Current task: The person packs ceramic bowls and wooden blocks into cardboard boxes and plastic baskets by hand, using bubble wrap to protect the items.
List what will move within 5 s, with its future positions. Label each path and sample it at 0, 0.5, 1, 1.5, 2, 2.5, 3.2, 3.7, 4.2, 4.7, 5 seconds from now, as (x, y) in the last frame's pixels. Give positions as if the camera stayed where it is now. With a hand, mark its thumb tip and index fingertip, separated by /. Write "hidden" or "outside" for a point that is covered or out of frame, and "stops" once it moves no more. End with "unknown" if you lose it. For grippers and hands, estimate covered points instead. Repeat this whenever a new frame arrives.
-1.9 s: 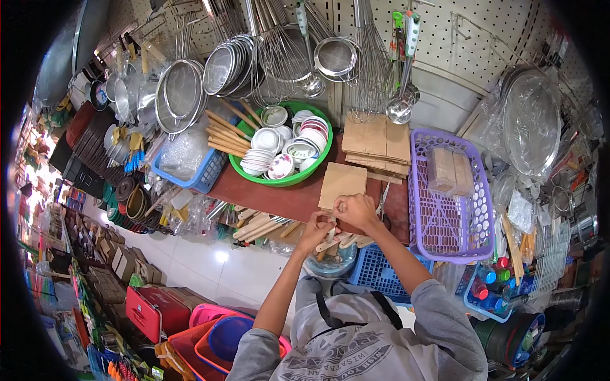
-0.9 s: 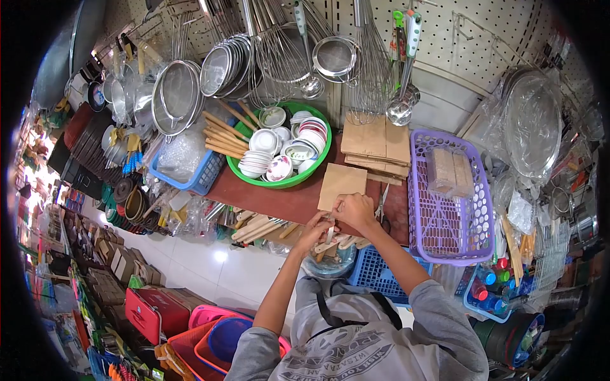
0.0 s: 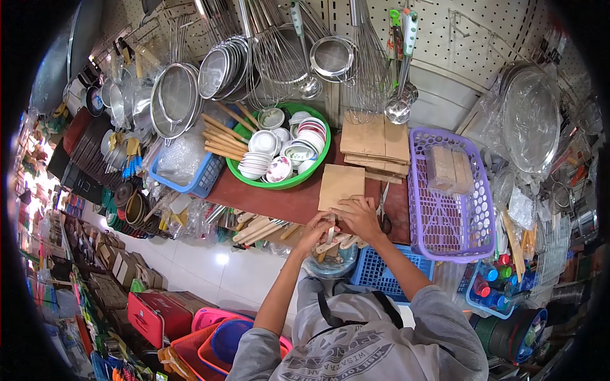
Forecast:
roll of clear tape: (331, 232) (329, 237) (334, 239) (334, 240) (332, 242) (329, 243) (328, 244) (328, 244) (330, 244) (326, 247) (314, 243)
black-handled scissors: (382, 211) (382, 211) (382, 211) (379, 212) (381, 218) (371, 231) (377, 228) (370, 225) stops
left hand: (332, 223)/(333, 215) (333, 221)/(335, 214) (337, 223)/(337, 215) (335, 228)/(335, 217) (335, 230)/(334, 217) (332, 231)/(330, 217) (330, 230)/(329, 219) (330, 230)/(326, 218) (331, 231)/(325, 218) (331, 236)/(327, 222) (318, 233)/(314, 224)
right hand: (343, 218)/(333, 209) (343, 215)/(333, 208) (355, 215)/(345, 204) (371, 225)/(383, 212) (372, 235)/(381, 228) (361, 234)/(365, 221) (374, 240)/(382, 235) (367, 238)/(374, 233) stops

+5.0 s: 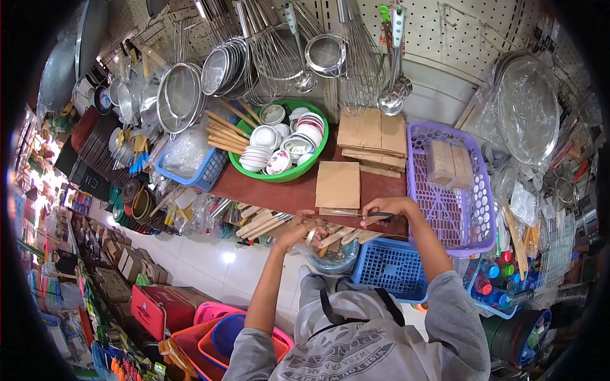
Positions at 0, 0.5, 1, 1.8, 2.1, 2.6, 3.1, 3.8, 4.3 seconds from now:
small brown cardboard box: (338, 188) (338, 188) (338, 188) (342, 192) (348, 198) (344, 200) (350, 196) stops
roll of clear tape: (312, 234) (302, 197) stops
black-handled scissors: (367, 215) (382, 203) (374, 202) (380, 212) stops
left hand: (314, 223)/(311, 215) (306, 202)/(300, 193) (315, 203)/(312, 176) (325, 193)/(316, 171) (327, 202)/(323, 193) (329, 211)/(315, 188) (333, 203)/(323, 179) (333, 193)/(321, 173) (335, 192)/(327, 175)
right hand: (362, 225)/(368, 224) (369, 206)/(385, 214) (365, 216)/(379, 200) (359, 200)/(358, 172) (367, 199)/(363, 179) (363, 197)/(358, 180) (371, 182)/(360, 180) (361, 193)/(363, 175) (362, 193)/(365, 174)

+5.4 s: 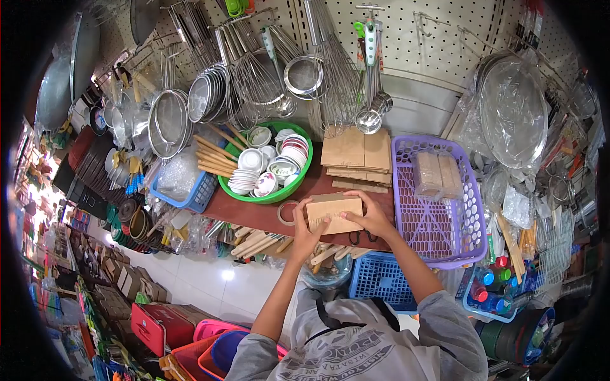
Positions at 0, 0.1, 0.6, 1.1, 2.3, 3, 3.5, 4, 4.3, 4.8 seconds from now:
small brown cardboard box: (335, 213) (335, 213) (335, 215) (338, 211) (336, 201) (332, 200) (331, 193) stops
left hand: (327, 221)/(309, 199) (326, 220)/(308, 198) (325, 214)/(311, 201) (320, 219)/(313, 189) (313, 211)/(328, 202) (318, 210)/(317, 187) (304, 204)/(297, 185) (243, 195)/(239, 184) (247, 187)/(248, 178) (241, 183)/(247, 178)
right hand: (343, 215)/(347, 196) (343, 216)/(347, 196) (343, 217)/(347, 196) (345, 214)/(349, 192) (335, 215)/(345, 193) (335, 215)/(342, 191) (340, 199)/(343, 186) (263, 192)/(259, 183) (267, 184)/(266, 169) (267, 173)/(265, 162)

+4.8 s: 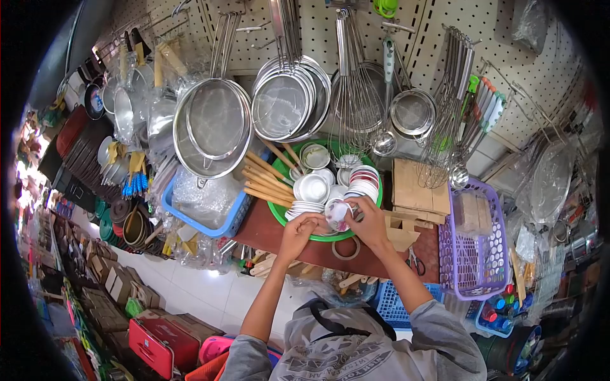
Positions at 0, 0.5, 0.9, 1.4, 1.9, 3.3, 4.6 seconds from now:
white bowl with pink flowers: (336, 214) (333, 213) (317, 216) (323, 229) (320, 229) (317, 240) hidden
white bowl with green leaf pattern: hidden hidden (335, 220) (337, 213) (346, 212) (319, 226) hidden
white bowl with blue pattern: hidden hidden hidden hidden hidden (340, 218) (320, 230)
left hand: (315, 223)/(323, 217) (321, 204)/(331, 198) (303, 202)/(320, 199) (311, 212)/(325, 215) (304, 213)/(316, 213) (302, 217)/(312, 214) (310, 225)/(315, 219)
right hand: (349, 214)/(349, 201) (350, 211)/(349, 198) (343, 220)/(346, 209) (346, 213)/(349, 205) (360, 203)/(360, 197) (345, 223)/(345, 207) (344, 216)/(347, 210)

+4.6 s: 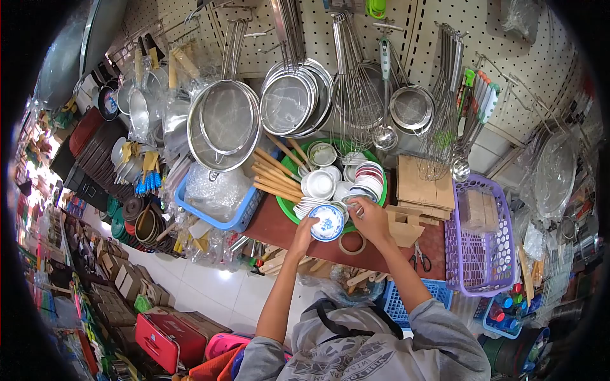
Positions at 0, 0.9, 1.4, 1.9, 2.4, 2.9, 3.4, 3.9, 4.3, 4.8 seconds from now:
white bowl with blue pattern: (326, 223) (327, 224) (327, 223) (326, 223) (334, 236) hidden hidden hidden hidden hidden
white bowl with green leaf pattern: (340, 211) (341, 211) (343, 209) (349, 197) (339, 224) (384, 232) (419, 222) (412, 217) (407, 225) (424, 226)
left hand: (316, 218)/(321, 213) (320, 211)/(325, 214) (318, 211)/(325, 214) (310, 206)/(324, 210) (331, 214)/(337, 213) (381, 229)/(382, 219) (410, 219)/(407, 214) (400, 239)/(399, 232) (394, 245)/(397, 237) (403, 247)/(400, 240)
right hand: (349, 209)/(351, 203) (347, 210)/(347, 202) (347, 208)/(346, 205) (362, 191)/(362, 186) (353, 215)/(353, 205) (393, 228)/(396, 214) (426, 218)/(423, 215) (414, 211)/(407, 210) (410, 217)/(403, 215) (427, 218)/(421, 216)

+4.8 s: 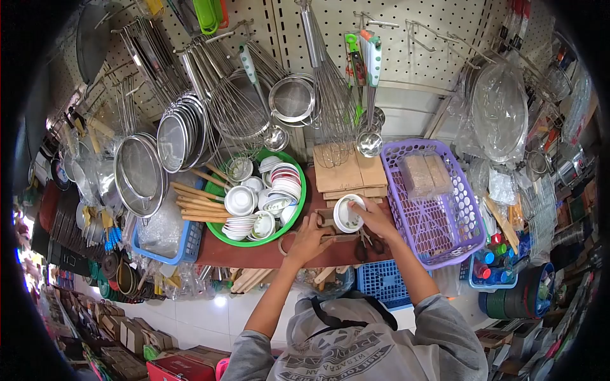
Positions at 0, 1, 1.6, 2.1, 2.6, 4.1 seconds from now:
white bowl with blue pattern: hidden hidden hidden hidden (343, 228) (320, 228)
white bowl with green leaf pattern: (350, 212) (354, 222) (352, 224) (352, 218) (348, 219) (343, 231)
left hand: (334, 239)/(331, 232) (328, 250)/(314, 208) (328, 254)/(314, 212) (326, 251)/(313, 214) (326, 250)/(313, 214) (313, 231)/(314, 219)
right hand: (350, 204)/(345, 202) (355, 215)/(355, 212) (352, 216)/(354, 214) (355, 211)/(356, 209) (351, 213)/(352, 212) (348, 229)/(352, 222)

